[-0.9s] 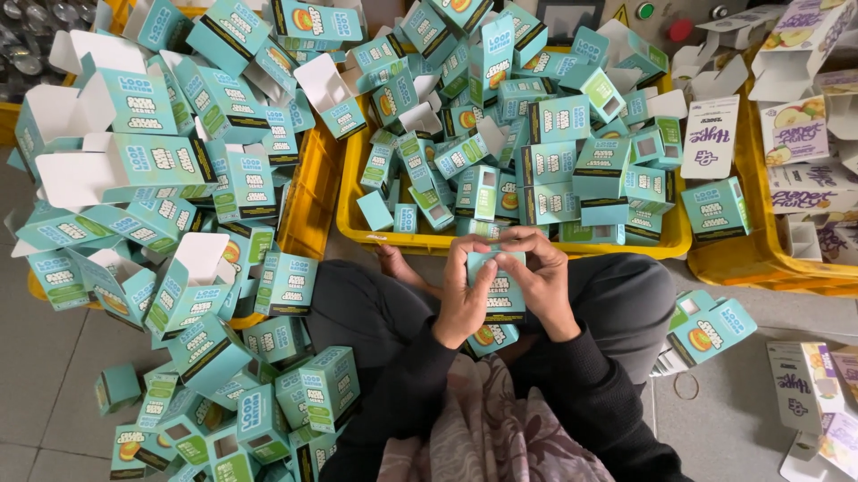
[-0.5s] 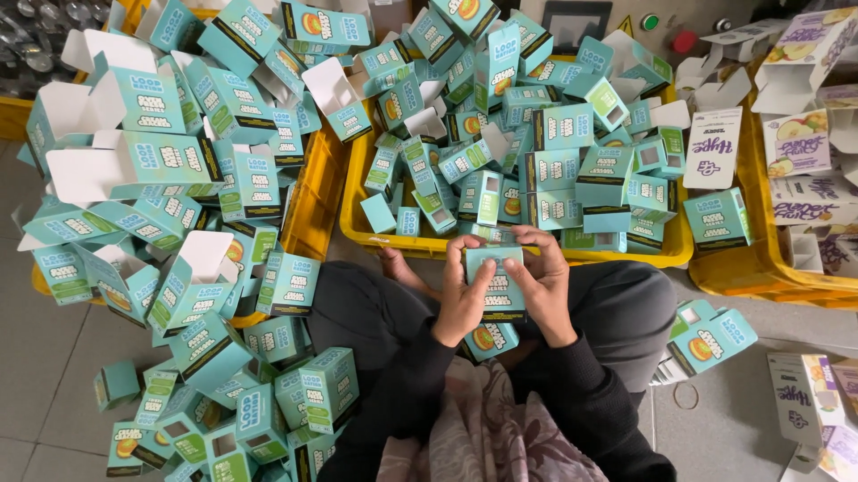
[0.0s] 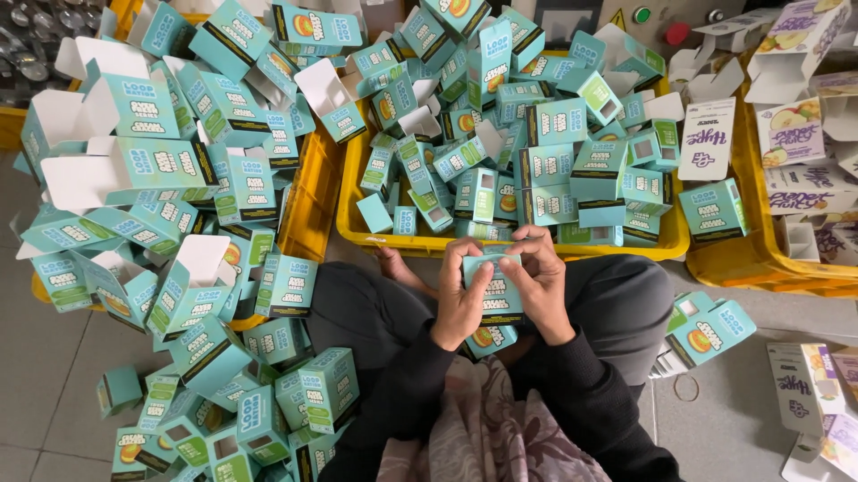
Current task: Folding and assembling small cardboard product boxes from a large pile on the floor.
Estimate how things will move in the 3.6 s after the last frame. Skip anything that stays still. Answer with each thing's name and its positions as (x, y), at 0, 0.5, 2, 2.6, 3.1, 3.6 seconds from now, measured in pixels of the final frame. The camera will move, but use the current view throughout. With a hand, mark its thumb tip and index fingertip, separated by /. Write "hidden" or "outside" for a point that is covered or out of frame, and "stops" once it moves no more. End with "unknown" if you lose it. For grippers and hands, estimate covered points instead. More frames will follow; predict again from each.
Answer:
teal cardboard product box: (493, 285) (498, 291) (500, 130) hidden hidden hidden
teal product box with open white flap: (421, 126) (421, 126) (421, 126) (422, 103) (418, 87) (486, 217)
left hand: (489, 263)/(482, 259) (516, 327)/(483, 261) (459, 288)/(432, 258) (460, 289)/(445, 265) (455, 279)/(439, 261) (501, 251)/(461, 209)
right hand: (501, 259)/(506, 256) (510, 290)/(519, 282) (503, 135)/(517, 95) (426, 112)/(418, 102) (469, 118)/(464, 100) (560, 259)/(561, 232)

